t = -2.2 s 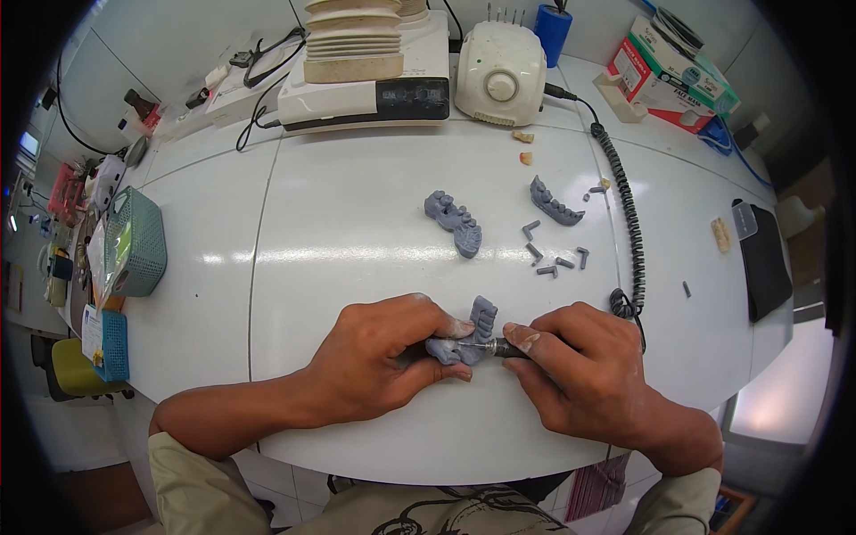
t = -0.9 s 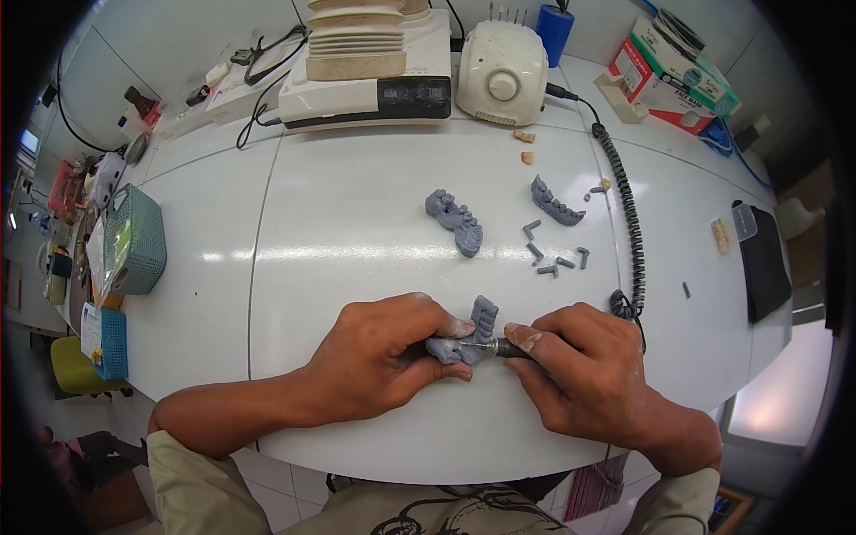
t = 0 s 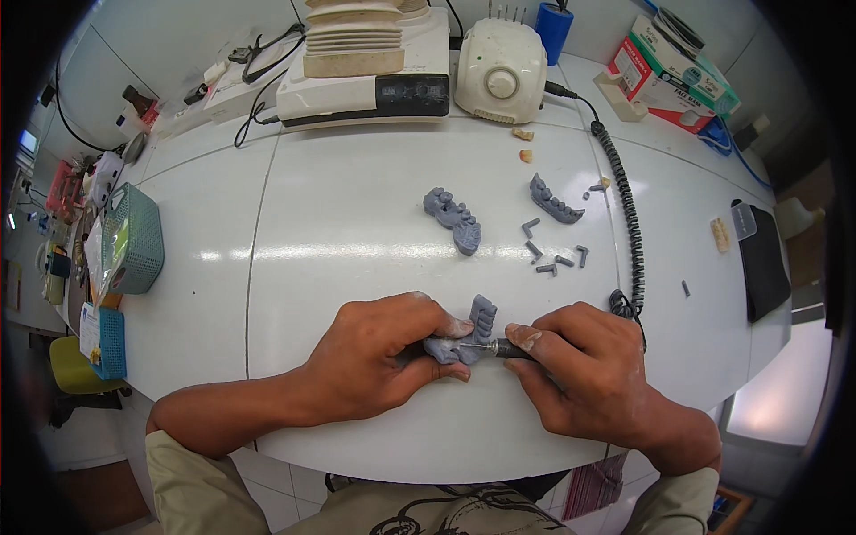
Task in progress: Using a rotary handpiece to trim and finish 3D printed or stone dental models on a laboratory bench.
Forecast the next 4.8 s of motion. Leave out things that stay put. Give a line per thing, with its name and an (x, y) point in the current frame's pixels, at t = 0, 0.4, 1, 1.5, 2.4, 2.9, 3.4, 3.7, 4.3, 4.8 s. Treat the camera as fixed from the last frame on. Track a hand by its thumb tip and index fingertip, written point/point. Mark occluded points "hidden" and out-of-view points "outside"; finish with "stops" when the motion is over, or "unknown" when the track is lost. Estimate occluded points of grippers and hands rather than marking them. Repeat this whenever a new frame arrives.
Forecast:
gray full-arch dental model: (469, 346) (469, 347) (470, 347) (470, 347) (470, 347) (471, 347) (472, 348) (470, 346) (470, 336) (491, 379)
black rotary handpiece with coiled cord: (516, 349) (517, 349) (517, 348) (516, 349) (518, 349) (519, 348) (519, 350) (519, 351) (562, 305) (561, 303)
left hand: (454, 375)/(456, 335) (453, 371)/(457, 334) (455, 374)/(457, 334) (450, 370)/(456, 334) (451, 372)/(457, 336) (452, 371)/(456, 336) (453, 373)/(457, 337) (451, 373)/(454, 336) (429, 359)/(441, 337) (447, 421)/(467, 330)

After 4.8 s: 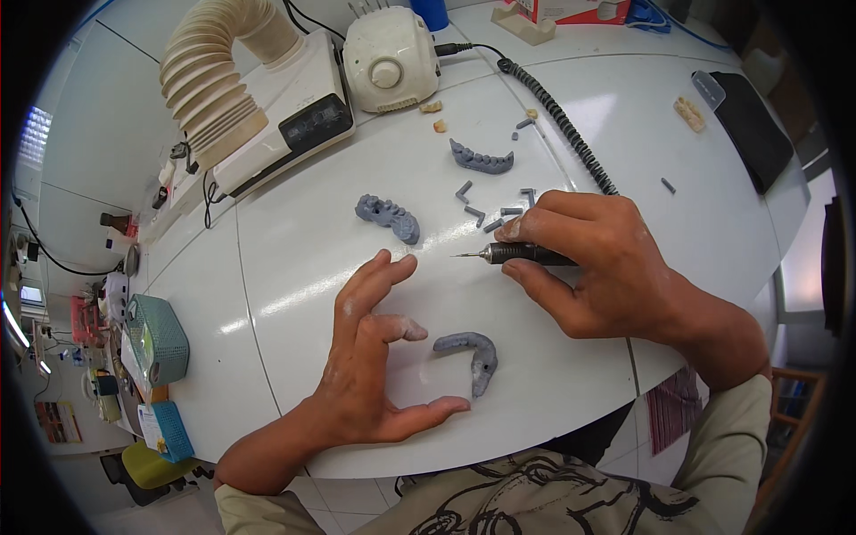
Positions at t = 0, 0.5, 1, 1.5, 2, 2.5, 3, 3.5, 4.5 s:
gray full-arch dental model: (483, 350) (469, 364) (462, 281) (494, 275) (456, 277) (456, 287) (460, 291) (458, 291) (459, 306)
black rotary handpiece with coiled cord: (527, 253) (530, 236) (543, 212) (559, 198) (551, 247) (531, 274) stops
left hand: (460, 402)/(435, 314) (436, 368)/(446, 348) (442, 297)/(451, 255) (460, 332)/(487, 246) (470, 338)/(466, 255) (483, 344)/(462, 262) (484, 345)/(468, 261) (484, 345)/(468, 263) (474, 353)/(476, 252)
right hand: (525, 268)/(518, 244) (521, 251)/(522, 229) (534, 226)/(532, 203) (553, 215)/(548, 188) (549, 261)/(539, 220) (534, 288)/(527, 252) (538, 294)/(526, 253) (536, 293)/(524, 254) (542, 292)/(534, 261)

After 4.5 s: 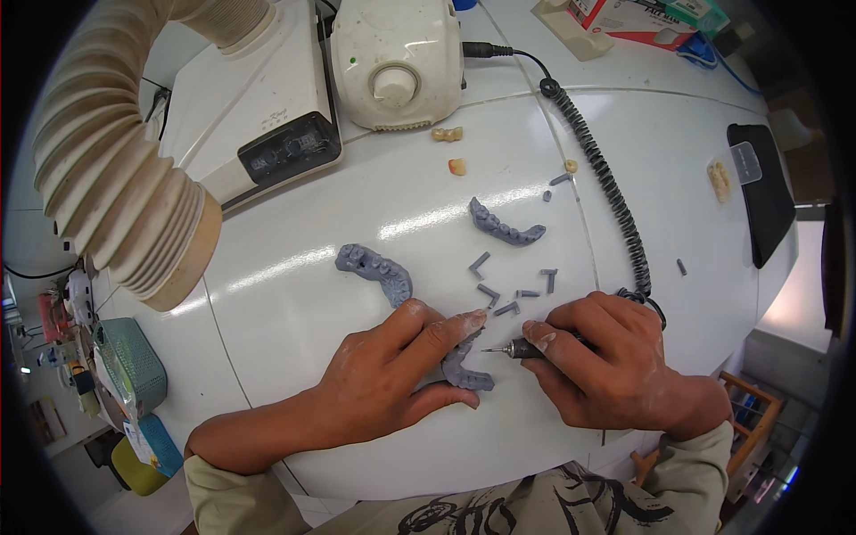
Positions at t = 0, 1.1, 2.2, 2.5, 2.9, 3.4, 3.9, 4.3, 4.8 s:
gray full-arch dental model: (455, 368) (450, 368) (466, 352) stops
black rotary handpiece with coiled cord: (532, 349) (529, 339) (514, 351) stops
left hand: (463, 402)/(478, 315) (466, 398)/(446, 334) (453, 375)/(440, 343) stops
right hand: (538, 358)/(538, 335) (531, 348)/(538, 328) (520, 365)/(523, 341) stops

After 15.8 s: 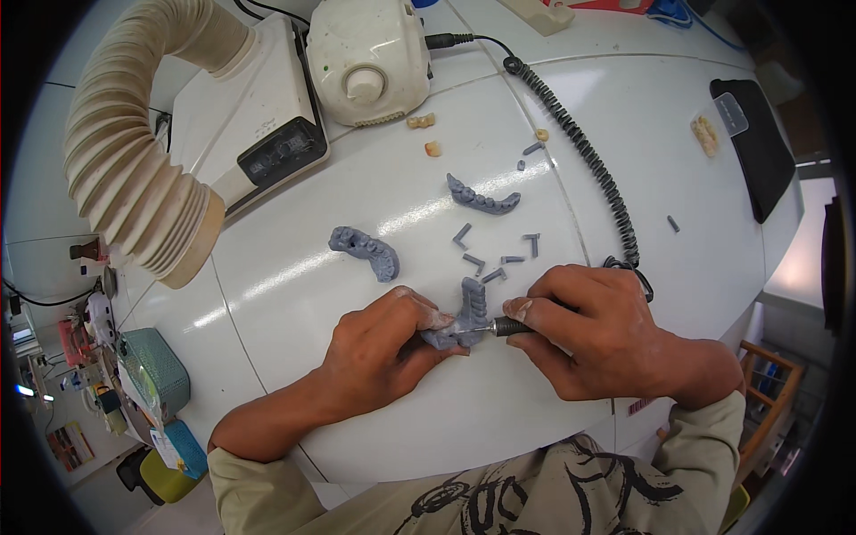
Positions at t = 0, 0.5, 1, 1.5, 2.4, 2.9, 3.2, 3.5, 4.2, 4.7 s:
gray full-arch dental model: (468, 328) (455, 298) (479, 304) (487, 301) (494, 312) (493, 307) (484, 295) (480, 287) stops
black rotary handpiece with coiled cord: (516, 326) (563, 197) (562, 165) (571, 159) (579, 163) (578, 164) (580, 167) (560, 242) (530, 290) (529, 290)
left hand: (455, 351)/(438, 319) (448, 318)/(436, 283) (452, 315)/(451, 300) (452, 318)/(444, 299) (459, 330)/(463, 308) (460, 328)/(477, 295) (460, 324)/(455, 296) (456, 318)/(445, 290) (452, 322)/(446, 297) (452, 322)/(446, 299)
right hand: (526, 339)/(523, 315) (542, 207)/(550, 185) (540, 172)/(550, 152) (557, 170)/(564, 145) (564, 177)/(570, 151) (564, 178)/(569, 150) (564, 183)/(572, 155) (550, 253)/(551, 231) (523, 303)/(535, 285) (522, 301)/(533, 286)

